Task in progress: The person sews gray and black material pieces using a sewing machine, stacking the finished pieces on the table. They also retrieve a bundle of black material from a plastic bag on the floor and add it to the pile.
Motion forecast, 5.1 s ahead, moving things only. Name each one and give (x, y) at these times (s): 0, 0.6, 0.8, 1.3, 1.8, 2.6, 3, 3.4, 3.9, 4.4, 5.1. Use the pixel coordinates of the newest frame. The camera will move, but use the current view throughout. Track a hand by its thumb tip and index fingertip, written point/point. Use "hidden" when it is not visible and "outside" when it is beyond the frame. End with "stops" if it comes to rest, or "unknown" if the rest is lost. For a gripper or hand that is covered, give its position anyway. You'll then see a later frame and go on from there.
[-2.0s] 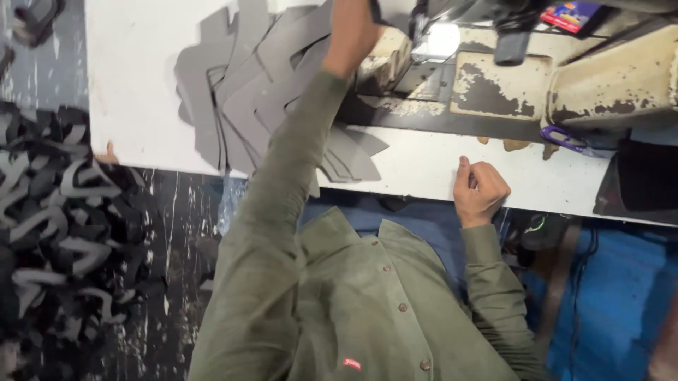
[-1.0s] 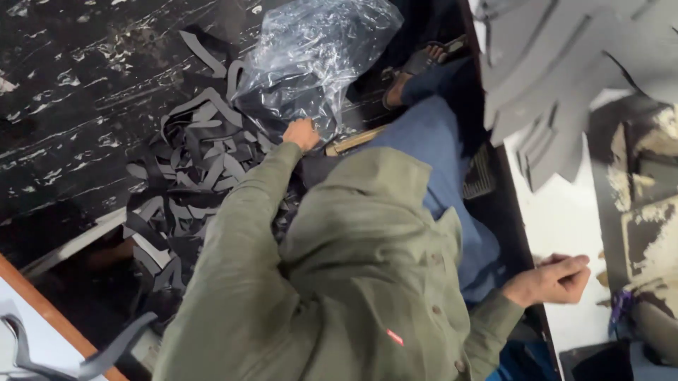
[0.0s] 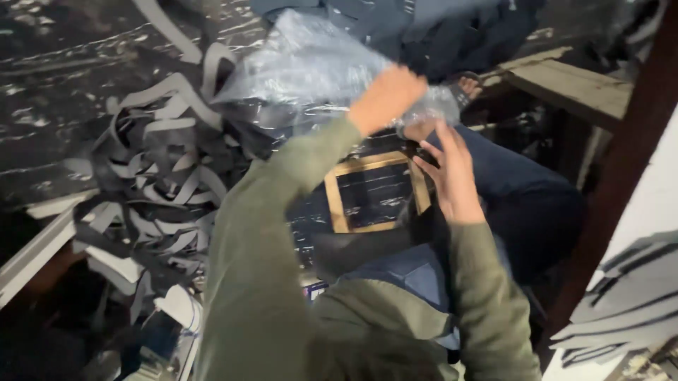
clear plastic bag: (318, 79) (288, 132) (277, 140) (345, 150) (370, 144) (345, 125) (348, 143) (331, 148) (342, 130) (335, 134) (324, 130)
bundle of black material pieces: (378, 63) (378, 63) (378, 63) (378, 63) (378, 63) (359, 98) (350, 102) (339, 103) (341, 79) (346, 99) (332, 83)
left hand: (414, 96)/(419, 85) (357, 185)/(360, 174) (359, 191)/(361, 185) (346, 183)/(345, 176) (325, 90)/(322, 69) (331, 57)/(327, 44) (331, 98)/(315, 73) (341, 95)/(325, 58) (355, 89)/(340, 60) (355, 100)/(340, 57) (351, 91)/(334, 52)
right hand: (442, 128)/(433, 123) (431, 126)/(434, 117) (383, 179)/(380, 156) (471, 135)/(453, 132) (498, 120)/(458, 102) (515, 130)/(470, 103) (511, 134)/(465, 108) (500, 140)/(454, 115) (506, 125)/(459, 100) (499, 130)/(454, 111) (497, 120)/(447, 107)

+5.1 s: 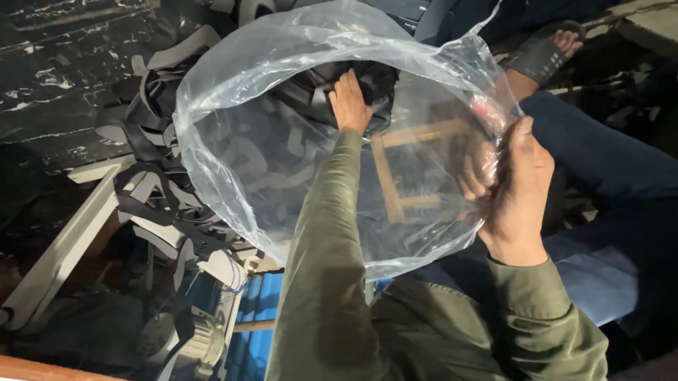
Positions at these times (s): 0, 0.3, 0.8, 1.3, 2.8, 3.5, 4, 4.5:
clear plastic bag: (344, 138) (342, 143) (347, 159) (352, 144) outside stops
bundle of black material pieces: (350, 95) (347, 100) (321, 103) (335, 101) outside outside outside outside
left hand: (368, 104)/(351, 67) (367, 109)/(355, 76) (361, 110)/(338, 80) (373, 104)/(356, 71) outside outside outside outside
right hand: (533, 122)/(474, 112) (534, 132)/(474, 118) (507, 152)/(464, 149) (537, 128)/(483, 121) outside outside outside outside

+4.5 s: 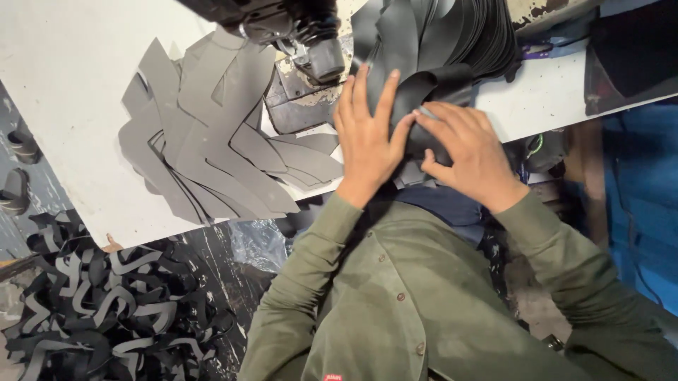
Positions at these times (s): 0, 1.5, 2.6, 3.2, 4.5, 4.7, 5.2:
bundle of black material pieces: (429, 69) (423, 95) (417, 84) (447, 77) (427, 83) stops
gray V-shaped piece: hidden (217, 127) (217, 127) (217, 127) (222, 141) (284, 151) (222, 155)
black V-shaped piece: hidden hidden hidden (377, 117) (323, 137) (314, 150) (262, 156)
left hand: (411, 114)/(393, 74) (335, 120)/(348, 108) (354, 133)/(358, 132) (377, 136)/(382, 129) (224, 168)/(228, 165) (279, 175)/(281, 166) (222, 174)/(229, 172)
right hand: (428, 157)/(420, 113) (465, 84)/(503, 52) (436, 52)/outside (403, 149)/(405, 114) (335, 148)/(338, 152) (303, 186)/(293, 174) (443, 109)/(456, 84)

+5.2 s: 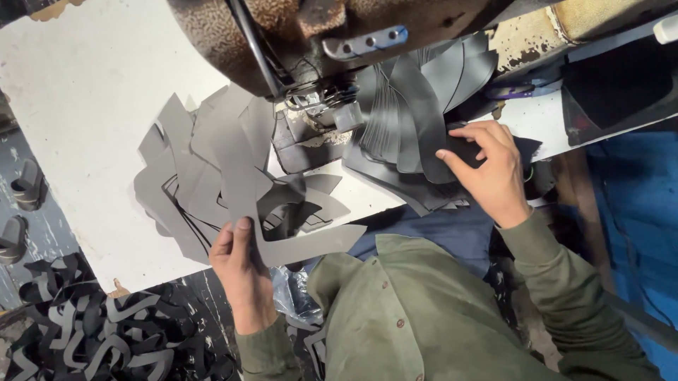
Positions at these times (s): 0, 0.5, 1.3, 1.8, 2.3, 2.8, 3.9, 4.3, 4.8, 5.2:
gray V-shaped piece: (244, 206) (243, 208) (301, 202) (314, 200) (326, 232) (313, 222) (304, 196) (308, 179) (309, 168) (301, 158)
black V-shaped piece: (278, 203) (277, 202) (328, 196) (332, 213) (311, 231) (295, 176) (280, 143) (286, 148) (283, 143) (281, 133)
left hand: (241, 222)/(247, 220) (241, 224)/(245, 223) (307, 216)/(307, 217) (322, 216)/(319, 213) (290, 181)/(313, 157) (300, 168)/(297, 137) (304, 132)/(291, 114) (311, 141)/(289, 114) (304, 129)/(287, 110) (329, 178)/(308, 151)
right hand: (443, 155)/(453, 133) (438, 149)/(447, 140) (331, 240)/(328, 228) (334, 237)/(335, 235) (360, 254)/(357, 253) (344, 246)/(343, 242) (327, 209)/(323, 203) (335, 183)/(332, 180) (329, 171)/(333, 165) (332, 159)/(335, 148)

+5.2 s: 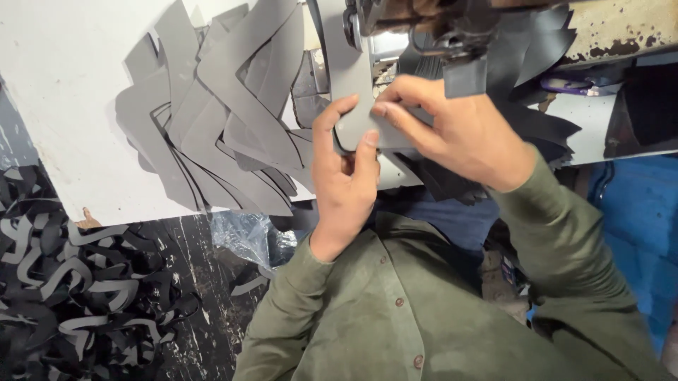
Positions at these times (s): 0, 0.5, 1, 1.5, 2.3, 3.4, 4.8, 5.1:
gray V-shaped piece: (355, 106) (361, 74) (360, 59) (345, 63) (324, 14) hidden hidden hidden
black V-shaped piece: (326, 69) (332, 95) (325, 89) (318, 85) hidden hidden hidden hidden
gray V-shaped piece: hidden hidden hidden (267, 87) hidden (272, 136) (351, 178) (352, 172)
black V-shaped piece: hidden hidden hidden hidden hidden (393, 115) (371, 174) (369, 175)
left hand: (373, 136)/(353, 98) (366, 89)/(345, 54) (339, 61)/(333, 31) (337, 82)/(330, 48) (340, 13)/(335, 4) (256, 165)/(258, 154) (332, 109)/(352, 81) (345, 107)/(363, 78)
right hand: (385, 114)/(389, 101) (412, 69)/(423, 53) (375, 108)/(371, 102) (367, 114)/(361, 113) (400, 74)/(393, 70) (393, 144)/(389, 140) (375, 212)/(368, 211) (363, 199)/(356, 195)

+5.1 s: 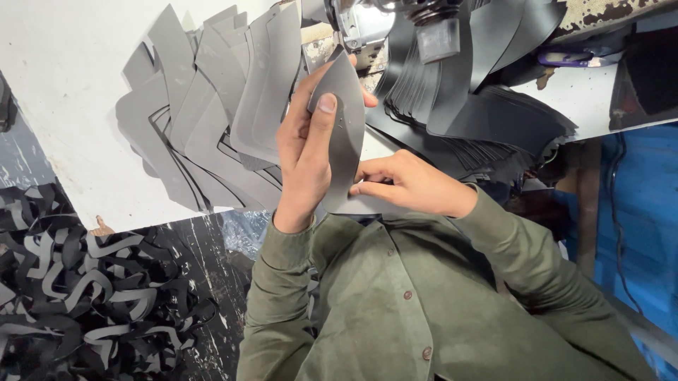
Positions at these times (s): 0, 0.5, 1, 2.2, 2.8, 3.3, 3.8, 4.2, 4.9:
gray V-shaped piece: (342, 164) (338, 169) (339, 155) (323, 145) (327, 139) (329, 132) (333, 132) (337, 131) (340, 116)
black V-shaped piece: (360, 165) (357, 167) hidden (341, 129) (344, 129) (348, 127) (309, 73) (309, 82) (301, 64)
left hand: (327, 98)/(345, 68) (318, 92)/(338, 67) (329, 92)/(324, 49) (328, 43)/(317, 20) (334, 51)/(321, 17) (299, 96)/(309, 85) (317, 81)/(281, 26) (331, 74)/(315, 20) (325, 46)/(319, 24)
right hand: (357, 190)/(351, 187) (358, 200)/(358, 201) (346, 193)/(341, 189) (342, 169)/(337, 170) (347, 167)/(342, 161) (352, 159)/(348, 155) (355, 159)/(349, 152) (354, 162)/(349, 157) (362, 137)/(359, 131)

